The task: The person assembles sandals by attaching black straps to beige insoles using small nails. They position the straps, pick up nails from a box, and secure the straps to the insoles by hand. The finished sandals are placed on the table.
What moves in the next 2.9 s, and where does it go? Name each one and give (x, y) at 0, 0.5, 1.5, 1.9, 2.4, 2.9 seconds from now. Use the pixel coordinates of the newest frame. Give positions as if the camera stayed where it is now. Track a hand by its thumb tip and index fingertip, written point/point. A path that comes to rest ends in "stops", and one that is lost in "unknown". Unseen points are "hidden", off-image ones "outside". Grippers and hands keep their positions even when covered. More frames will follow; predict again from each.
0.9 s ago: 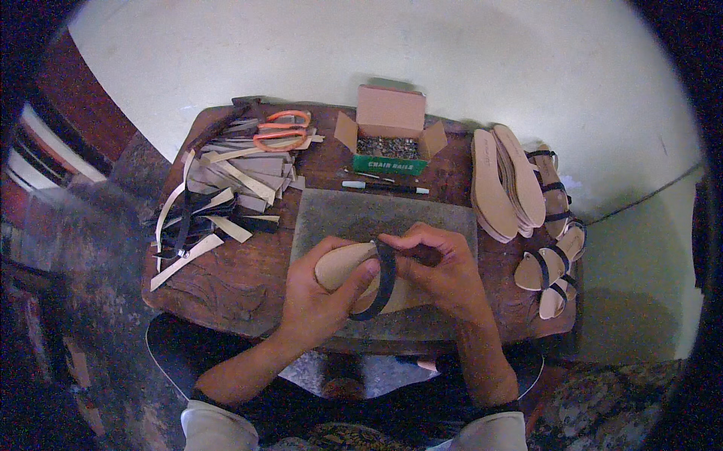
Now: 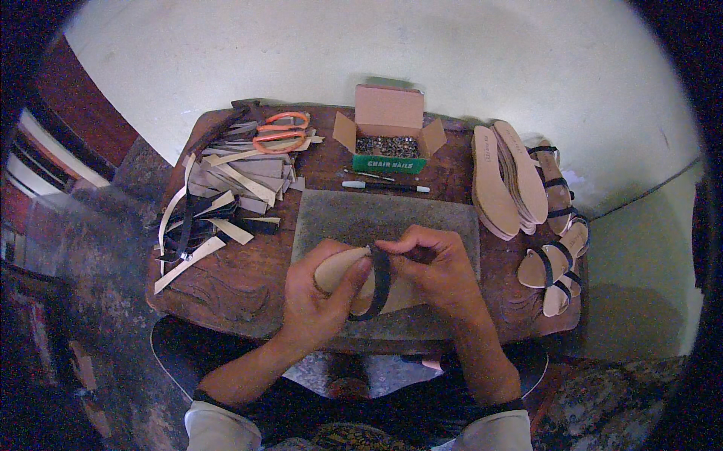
beige insole: (368, 283) (368, 279) (387, 282) (381, 284) (372, 281) (362, 240)
black strap: (382, 282) (383, 278) (372, 270) (363, 270) (359, 266) (321, 238)
left hand: (366, 264)/(362, 261) (366, 256)/(365, 252) (360, 251)/(360, 248) (358, 250)/(355, 248) (351, 241)/(351, 240) (315, 215)/(322, 209)
right hand: (385, 260)/(382, 253) (382, 256)/(379, 241) (378, 251)/(377, 231) (378, 258)/(369, 234) (379, 267)/(370, 236) (409, 276)/(401, 220)

